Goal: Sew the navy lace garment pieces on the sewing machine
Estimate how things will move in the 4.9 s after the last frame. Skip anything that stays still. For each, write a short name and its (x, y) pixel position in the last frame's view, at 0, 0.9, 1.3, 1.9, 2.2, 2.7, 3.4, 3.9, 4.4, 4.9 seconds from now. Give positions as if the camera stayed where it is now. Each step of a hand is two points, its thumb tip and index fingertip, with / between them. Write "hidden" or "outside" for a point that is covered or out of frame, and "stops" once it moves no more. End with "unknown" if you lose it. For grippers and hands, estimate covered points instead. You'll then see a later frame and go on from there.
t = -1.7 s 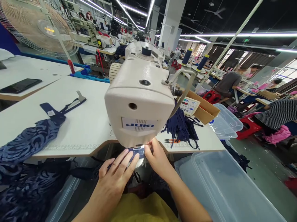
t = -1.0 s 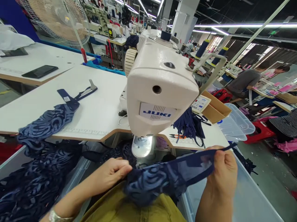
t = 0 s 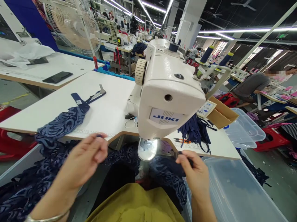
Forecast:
navy lace bra: (168, 173) (151, 174) (157, 172) (148, 176) (155, 178) (155, 178) (157, 174) (158, 174) (152, 173) (150, 153)
left hand: (105, 138)/(106, 137) (144, 167)/(149, 158) (151, 169)/(155, 160) (141, 167)/(143, 162) (154, 174)/(155, 170) (152, 176)/(151, 182) (152, 179)/(155, 174) (151, 181)/(155, 171) (151, 165)/(151, 166) (145, 165)/(154, 156)
right hand: (179, 155)/(179, 153) (156, 165)/(150, 151) (165, 155)/(162, 159) (160, 168)/(157, 172) (157, 165)/(155, 169) (153, 172)/(151, 170) (155, 176)/(158, 174) (159, 176)/(159, 179) (155, 159)/(153, 159) (156, 144)/(155, 143)

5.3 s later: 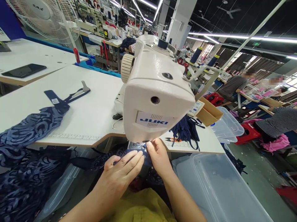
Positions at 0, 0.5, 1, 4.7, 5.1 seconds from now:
navy lace bra: (141, 158) (140, 158) (140, 156) (138, 184) (153, 174)
left hand: (131, 168)/(144, 160) (129, 167)/(141, 156) (123, 169)/(145, 160) (104, 164)/(110, 162) (110, 174)/(112, 176)
right hand: (148, 143)/(147, 146) (144, 150)/(147, 148) (147, 144)/(147, 145) unknown

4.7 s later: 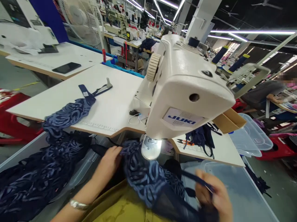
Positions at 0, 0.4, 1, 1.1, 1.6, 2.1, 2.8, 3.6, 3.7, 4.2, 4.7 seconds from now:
navy lace bra: (148, 178) (162, 172) (164, 174) (160, 177) (151, 175) (156, 149) (165, 162) (160, 156) (160, 156) (161, 156) (168, 164)
left hand: (121, 153)/(125, 152) (123, 164)/(125, 166) (140, 149)/(139, 153) (138, 149)/(142, 155) (159, 173)/(156, 178) (152, 164)/(158, 155) (152, 157)/(155, 145) (153, 156)/(155, 145) (153, 156)/(154, 144) (151, 157)/(153, 143) (154, 160)/(154, 149)

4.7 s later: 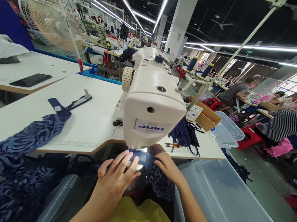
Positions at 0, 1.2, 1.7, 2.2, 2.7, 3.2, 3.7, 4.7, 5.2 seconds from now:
navy lace bra: (155, 173) (145, 181) (144, 178) (143, 175) (142, 172) (140, 174) (141, 173) (141, 164) (143, 168)
navy elastic strap: hidden hidden hidden hidden hidden (168, 138) (161, 142) (152, 147) (147, 149)
left hand: (139, 172)/(139, 159) (123, 172)/(139, 159) (125, 170)/(139, 157) unknown
right hand: (155, 161)/(154, 162) (147, 148)/(148, 148) (147, 147)/(146, 149) (167, 132)/(164, 133) (171, 125)/(171, 126) (162, 145)/(162, 142) (153, 147)/(156, 141) (145, 149)/(148, 145) (147, 148)/(146, 147)

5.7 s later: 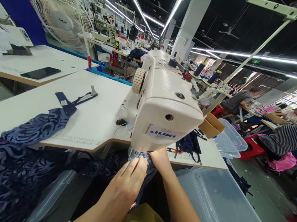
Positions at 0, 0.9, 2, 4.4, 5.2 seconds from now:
navy lace bra: (146, 168) (146, 166) (147, 168) (141, 186) (140, 199)
navy elastic strap: hidden hidden hidden (158, 163) (141, 180)
left hand: (142, 172)/(147, 162) (145, 170)/(146, 159) (145, 170)/(147, 159) (134, 181)/(136, 170) (139, 179)/(140, 177)
right hand: (146, 145)/(144, 147) (146, 142)/(142, 133) (148, 143)/(143, 142) (163, 166)/(158, 162) (146, 183)/(141, 185)

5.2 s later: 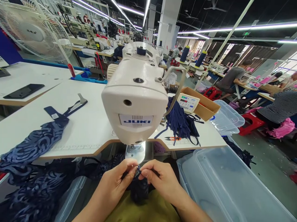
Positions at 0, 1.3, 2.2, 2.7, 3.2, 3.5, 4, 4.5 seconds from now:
navy lace bra: (139, 186) (146, 182) (142, 185) (141, 185) (138, 176) (137, 167) (141, 162) (137, 158)
navy elastic strap: (139, 170) (150, 165) (156, 163) (160, 171) (151, 150) (147, 147) (144, 145) hidden
left hand: (136, 170)/(139, 168) (139, 175)/(136, 178) (140, 174)/(143, 172) (139, 176)/(140, 178) (134, 173)/(129, 162) (129, 175)/(142, 165) (135, 167)/(143, 157) (138, 162)/(142, 153)
right hand: (143, 171)/(139, 174) (147, 164)/(147, 157) (147, 171)/(146, 172) (148, 173)/(146, 180) (143, 158)/(144, 157) (142, 154)/(143, 152) (145, 142)/(147, 145) (143, 139)/(139, 143)

